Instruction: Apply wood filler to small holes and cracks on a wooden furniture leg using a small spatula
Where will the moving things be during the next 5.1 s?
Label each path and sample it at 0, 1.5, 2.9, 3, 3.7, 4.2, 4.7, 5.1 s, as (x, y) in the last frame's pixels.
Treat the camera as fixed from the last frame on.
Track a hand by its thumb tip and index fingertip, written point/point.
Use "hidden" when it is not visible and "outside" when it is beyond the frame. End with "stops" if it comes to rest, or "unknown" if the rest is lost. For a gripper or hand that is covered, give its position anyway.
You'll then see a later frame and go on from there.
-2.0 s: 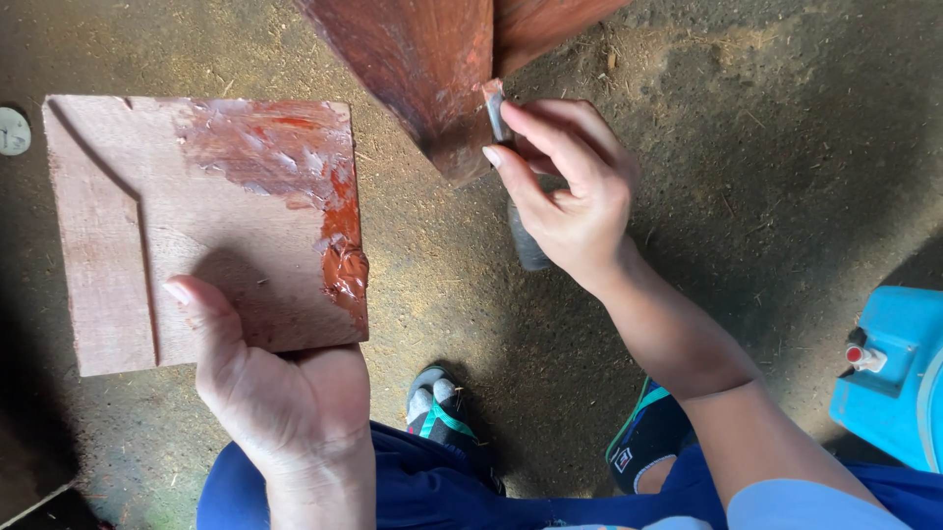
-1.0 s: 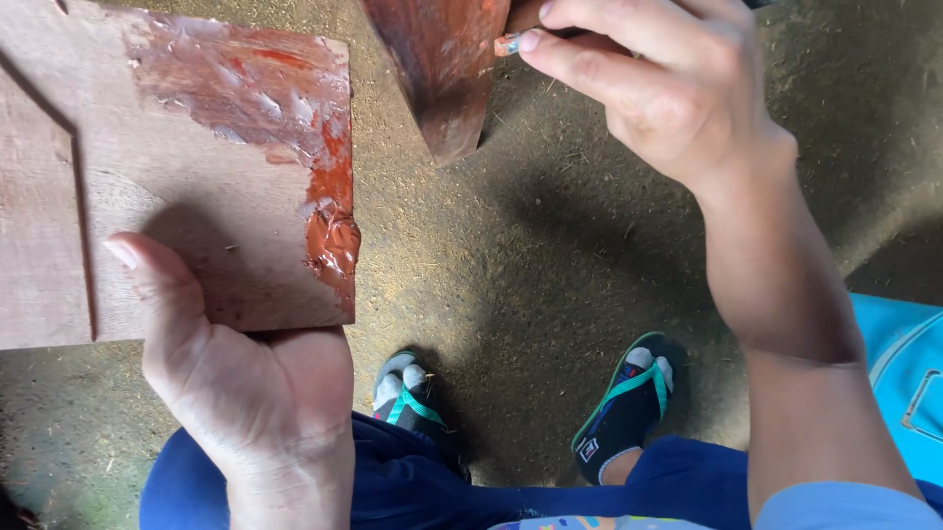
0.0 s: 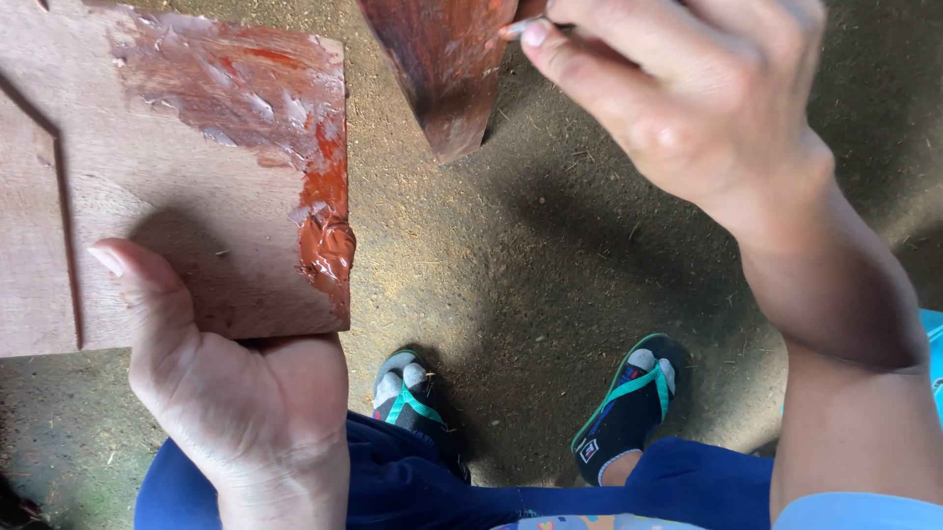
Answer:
small black-handled spatula: (567, 18) (479, 160) (523, 135) (511, 139) (523, 179) (540, 109) (529, 128) (497, 139)
left hand: (122, 255)/(148, 190) (124, 243)/(143, 189) (120, 238)/(139, 186) (120, 238)/(140, 186) (123, 241)/(141, 180) (127, 239)/(140, 186) (128, 240)/(140, 186) (122, 234)/(140, 180)
right hand: (534, 16)/(562, 20) (472, 129)/(513, 84) (508, 111)/(531, 75) (497, 112)/(520, 71) (485, 177)/(487, 137) (507, 96)/(524, 72) (495, 110)/(513, 78) (475, 117)/(505, 81)

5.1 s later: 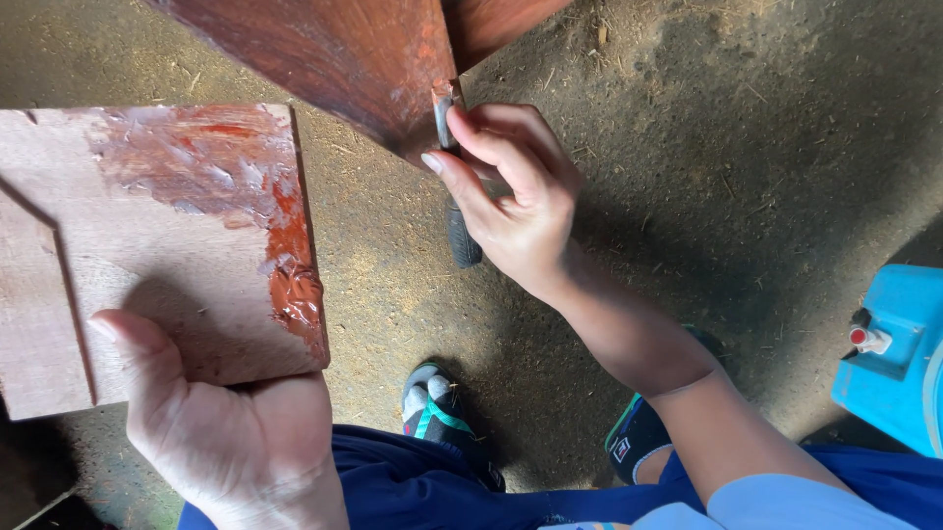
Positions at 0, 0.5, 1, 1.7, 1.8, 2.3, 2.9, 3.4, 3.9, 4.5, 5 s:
wooden board with red filler: (147, 255) (120, 258) (120, 268) (151, 254) (145, 269) (117, 278) (103, 306) (134, 273) (182, 255) (214, 270) (194, 266)
small black-handled spatula: (454, 174) (470, 269) (422, 345) (426, 347) (427, 343) (425, 320) (456, 340) (433, 338) (470, 278) (463, 230) (475, 259)
left hand: (113, 315)/(133, 258) (98, 337)/(144, 248) (109, 367)/(152, 278) (120, 351)/(173, 293) (104, 360)/(164, 267) (100, 367)/(142, 291) (137, 394)/(64, 347) (108, 361)/(144, 277) (149, 334)/(168, 273) (186, 346)/(196, 285) (165, 342)/(175, 284)
right hand: (432, 155)/(451, 119) (421, 261)/(401, 239) (384, 358)/(346, 342) (383, 365)/(357, 351) (380, 351)/(357, 345) (384, 331)/(357, 322) (406, 342)/(339, 342) (389, 339)/(360, 340) (436, 263)/(409, 240) (422, 212)/(398, 196) (431, 246)/(409, 227)

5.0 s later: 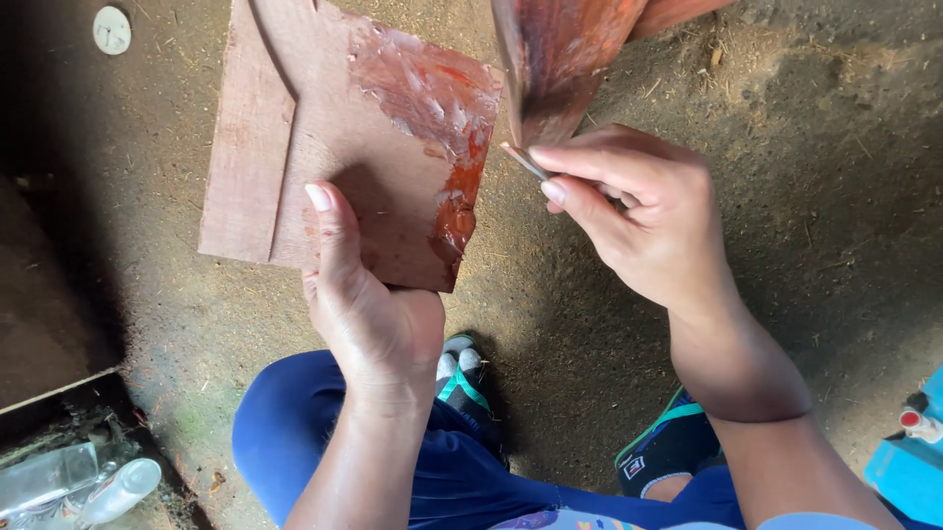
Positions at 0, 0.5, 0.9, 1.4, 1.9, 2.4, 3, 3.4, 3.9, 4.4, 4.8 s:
wooden board with red filler: (348, 144) (310, 145) (296, 140) (294, 141) (287, 143) (274, 151) (278, 155) (305, 139) (294, 148) (298, 151) (305, 177)
small black-handled spatula: (589, 199) (528, 283) (532, 284) (536, 309) (531, 284) (535, 287) (530, 285) (514, 276) (527, 266) (597, 218) (652, 104)
left hand: (321, 197)/(318, 162) (280, 203)/(280, 166) (280, 207)/(292, 171) (270, 209)/(277, 170) (277, 212)/(265, 167) (276, 224)/(256, 181) (281, 226)/(233, 185) (262, 204)/(295, 153) (274, 213)/(300, 170) (261, 210)/(295, 154) (269, 216)/(284, 179)
right hand: (551, 179)/(539, 155) (487, 285)/(458, 266) (485, 290)/(455, 273) (497, 282)/(467, 263) (485, 288)/(462, 265) (494, 291)/(468, 268) (484, 289)/(451, 270) (474, 275)/(458, 264) (497, 261)/(466, 245) (554, 213)/(539, 200) (639, 100)/(630, 78)

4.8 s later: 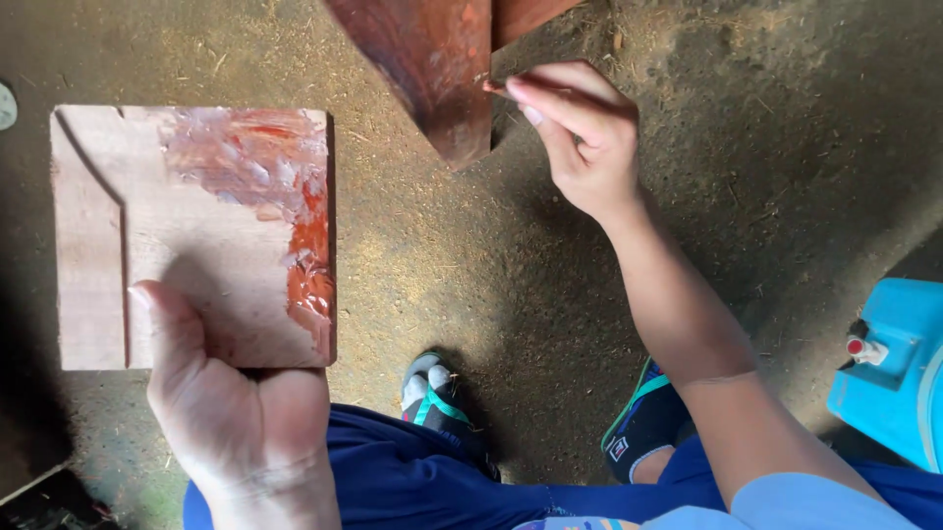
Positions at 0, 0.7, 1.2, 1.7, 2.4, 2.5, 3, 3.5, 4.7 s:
wooden board with red filler: (193, 237) (198, 236) (197, 235) (203, 232) (226, 235) (223, 238) (234, 240) (231, 237) (218, 241)
small black-handled spatula: (539, 103) (548, 93) (508, 147) (495, 153) (581, 80) (578, 80) (534, 137) (556, 95) (519, 144)
left hand: (152, 287)/(174, 242) (158, 283)/(176, 241) (158, 288)/(173, 250) (161, 285)/(173, 241) (204, 271)/(198, 216) (198, 273)/(195, 224) (197, 275)/(204, 232) (200, 274)/(209, 236) (182, 280)/(193, 240)
right hand: (528, 100)/(512, 82) (512, 90)/(495, 88) (495, 123)/(510, 86) (484, 130)/(492, 107) (548, 80)/(530, 80) (543, 91)/(527, 89) (519, 131)/(506, 121) (534, 89)/(525, 81) (503, 117)/(505, 95)

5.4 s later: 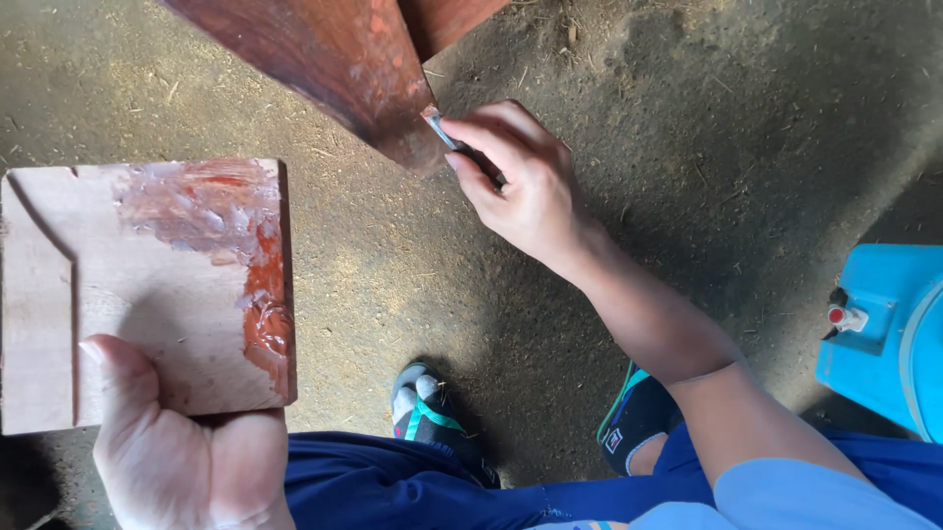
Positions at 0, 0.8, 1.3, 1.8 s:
wooden board with red filler: (146, 291) (152, 281) (182, 267) (212, 253)
small black-handled spatula: (479, 160) (500, 129) (429, 297) (430, 298)
right hand: (452, 153)/(444, 122) (468, 108)/(459, 87) (404, 349)/(345, 330) (403, 306)/(376, 281)

